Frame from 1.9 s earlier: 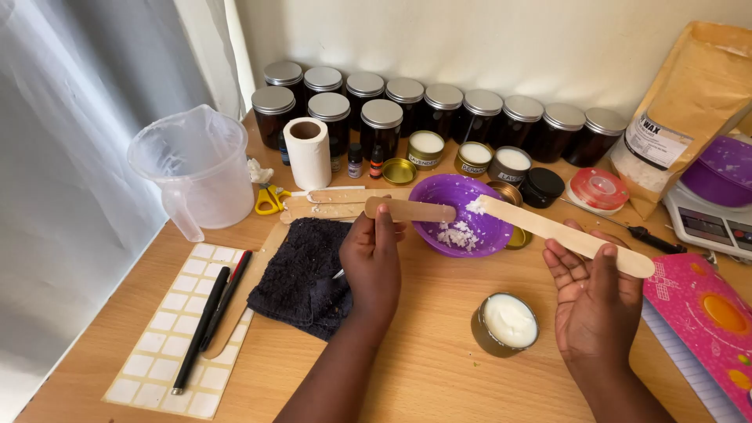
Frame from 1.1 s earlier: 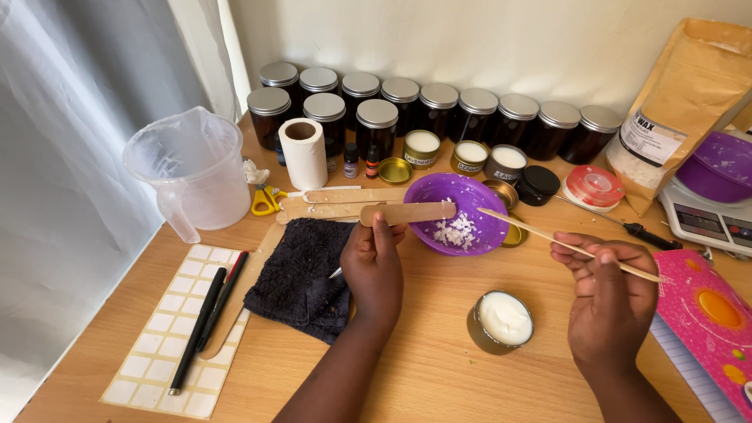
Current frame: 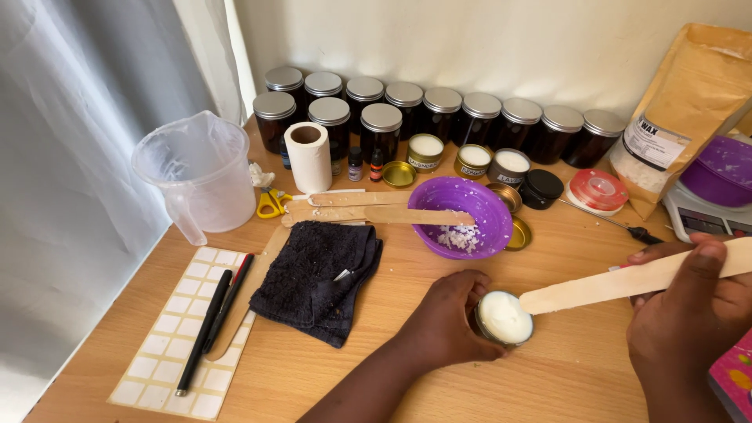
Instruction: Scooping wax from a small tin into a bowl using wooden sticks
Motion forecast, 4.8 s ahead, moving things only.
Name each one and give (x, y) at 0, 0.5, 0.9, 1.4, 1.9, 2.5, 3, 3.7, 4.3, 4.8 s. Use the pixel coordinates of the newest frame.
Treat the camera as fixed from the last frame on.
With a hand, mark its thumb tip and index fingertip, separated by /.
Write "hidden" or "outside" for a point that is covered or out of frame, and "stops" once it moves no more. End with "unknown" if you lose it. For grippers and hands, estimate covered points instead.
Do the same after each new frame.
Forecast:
wide wooden craft stick: (644, 277) (633, 277) (608, 275) (595, 274) (585, 275) (624, 271) (583, 279) (622, 272) (574, 279) (604, 275)
left hand: (505, 357)/(490, 288) (499, 354)/(489, 295) (498, 353)/(491, 300) (499, 352)/(491, 303) (498, 352)/(493, 300) stops
right hand: (715, 245)/(692, 242) (692, 249)/(700, 251) (666, 249)/(664, 247) (653, 246)/(647, 247) (640, 245)/(629, 249) (683, 238)/(682, 239) (630, 242)/(621, 244) (685, 239)/(677, 240) (620, 243)/(608, 250) (667, 238)/(654, 243)

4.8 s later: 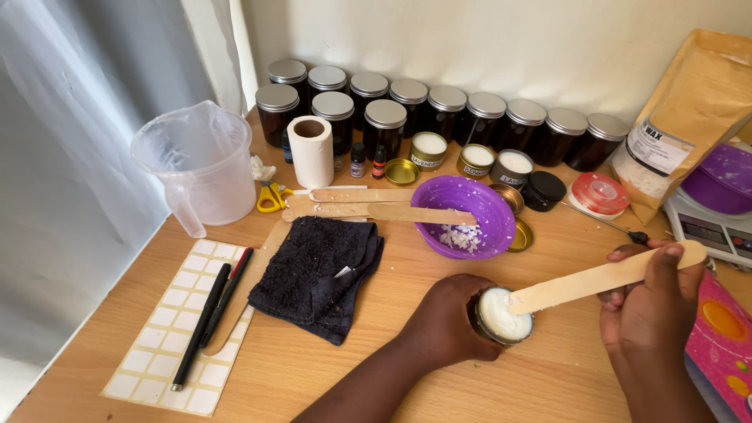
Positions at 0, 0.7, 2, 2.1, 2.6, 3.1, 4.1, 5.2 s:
wide wooden craft stick: (607, 277) (621, 275) (636, 282) (634, 280) (618, 277) (634, 298) (634, 279) (625, 279)
left hand: (498, 354)/(501, 298) (498, 355)/(503, 301) (505, 356)/(498, 292) (504, 356)/(503, 297) (496, 353)/(493, 273) (502, 354)/(495, 277) (501, 355)/(500, 294) (498, 362)/(492, 273)
right hand: (672, 241)/(659, 246) (689, 244)/(678, 248) (714, 257)/(695, 256) (704, 252)/(695, 256) (685, 248)/(670, 251) (674, 248)/(671, 246) (696, 253)/(696, 249) (692, 253)/(678, 253)

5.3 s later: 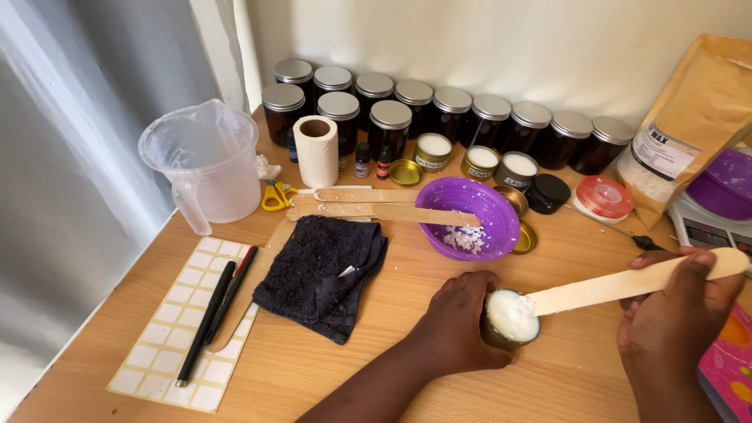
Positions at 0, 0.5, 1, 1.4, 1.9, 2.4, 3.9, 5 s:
small tin of white wax: (510, 318) (509, 317) (510, 318) (513, 320) (504, 288) (504, 282) (492, 176) (491, 180)
wide wooden craft stick: (636, 282) (624, 281) (599, 286) (608, 284) (629, 264) (623, 254) (582, 240) (605, 239)
left hand: (511, 363)/(498, 287) (508, 360)/(506, 303) (509, 364)/(506, 304) (506, 354)/(508, 295) (512, 317)/(494, 259) (518, 314)/(488, 251) (461, 194)/(507, 179) (443, 202)/(500, 165)
right hand: (708, 254)/(692, 254) (680, 253)/(680, 250) (653, 256)/(640, 257) (653, 260)/(654, 260) (669, 260)/(672, 257) (661, 260)/(670, 258) (617, 247)/(618, 247) (651, 250)/(648, 252)

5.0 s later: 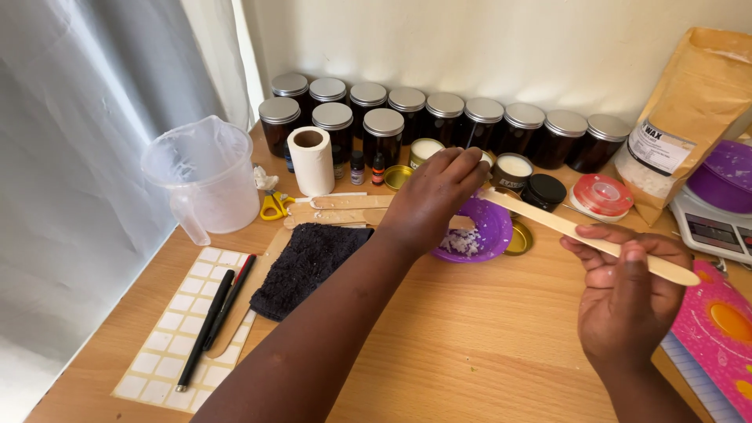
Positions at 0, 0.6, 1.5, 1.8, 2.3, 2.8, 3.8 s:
small tin of white wax: (474, 182) (470, 193) (505, 297) (492, 320) (485, 325) stops
wide wooden craft stick: (590, 236) (597, 232) (580, 230) (551, 234) (527, 238) (484, 254) (535, 234)
left hand: (432, 206)/(485, 167) (445, 206)/(476, 165) (518, 338)/(489, 278) (495, 353)/(483, 299) (384, 196)/(388, 228) (350, 213)/(370, 221) (368, 206)/(374, 247)
right hand: (634, 246)/(633, 248) (651, 238)/(645, 238) (619, 238)/(618, 239) (577, 247)/(583, 245) (540, 260)/(540, 251) (502, 290)/(487, 281) (546, 257)/(553, 249)

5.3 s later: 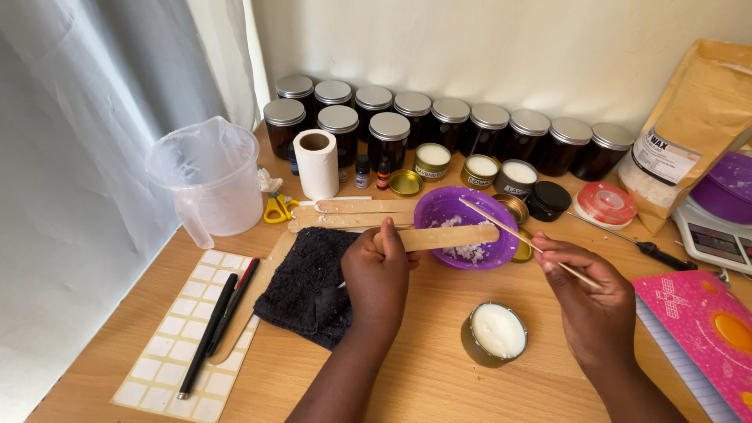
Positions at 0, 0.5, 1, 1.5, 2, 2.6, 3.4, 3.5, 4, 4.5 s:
wide wooden craft stick: (530, 243) (530, 253) (559, 247) (555, 246) (539, 256) (552, 249) (552, 244) (553, 244) (555, 241) (565, 242)
wooden craft stick: (437, 237) (428, 236) (413, 227) (419, 225) (421, 229) (420, 230) (437, 240) (441, 243) (450, 246) (430, 235)
left hand: (389, 221)/(402, 256) (378, 221)/(401, 246) (371, 216)/(389, 254) (403, 218)/(403, 234) (409, 233)/(405, 241) (410, 234)/(406, 244) (425, 243)/(415, 256) (427, 245)/(416, 258) (444, 250)/(431, 265) (424, 233)/(418, 244)
right hand: (546, 267)/(547, 257) (544, 281)/(552, 285) (582, 272)/(591, 270) (578, 251)/(577, 252) (569, 273)/(561, 271) (576, 256)/(570, 255) (591, 251)/(576, 245) (594, 250)/(578, 247) (605, 250)/(590, 248) (618, 250)/(599, 248)

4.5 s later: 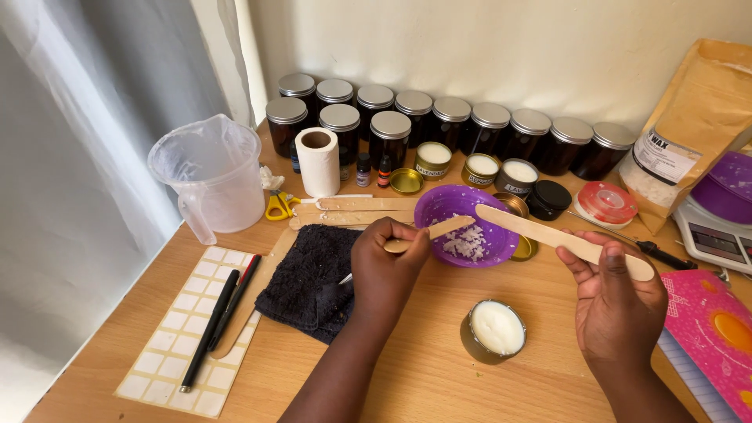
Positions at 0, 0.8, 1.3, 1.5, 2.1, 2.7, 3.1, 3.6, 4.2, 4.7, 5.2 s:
wide wooden craft stick: (564, 241) (549, 242) (543, 257) (548, 256) (536, 252) (567, 244) (620, 277) (583, 241) (576, 250) (574, 253) (564, 260)
wooden craft stick: (430, 233) (448, 243) (427, 233) (428, 234) (438, 236) (419, 226) stops
left hand: (424, 231)/(418, 242) (423, 247)/(433, 240) (405, 237)/(407, 235) (405, 238)/(408, 238) (413, 243)/(414, 240) (404, 227)/(384, 220) (494, 302)/(450, 316) (492, 375)/(498, 305) (490, 366)/(505, 308) stops
right hand: (617, 248)/(598, 247) (566, 272)/(578, 260) (571, 291)/(573, 280) (579, 292)/(585, 279) (562, 284)/(564, 276) (605, 262)/(652, 240) (686, 242)/(707, 231) (644, 175)/(635, 171) (639, 180)/(622, 186) (628, 192)/(619, 194) (610, 198)/(604, 200)

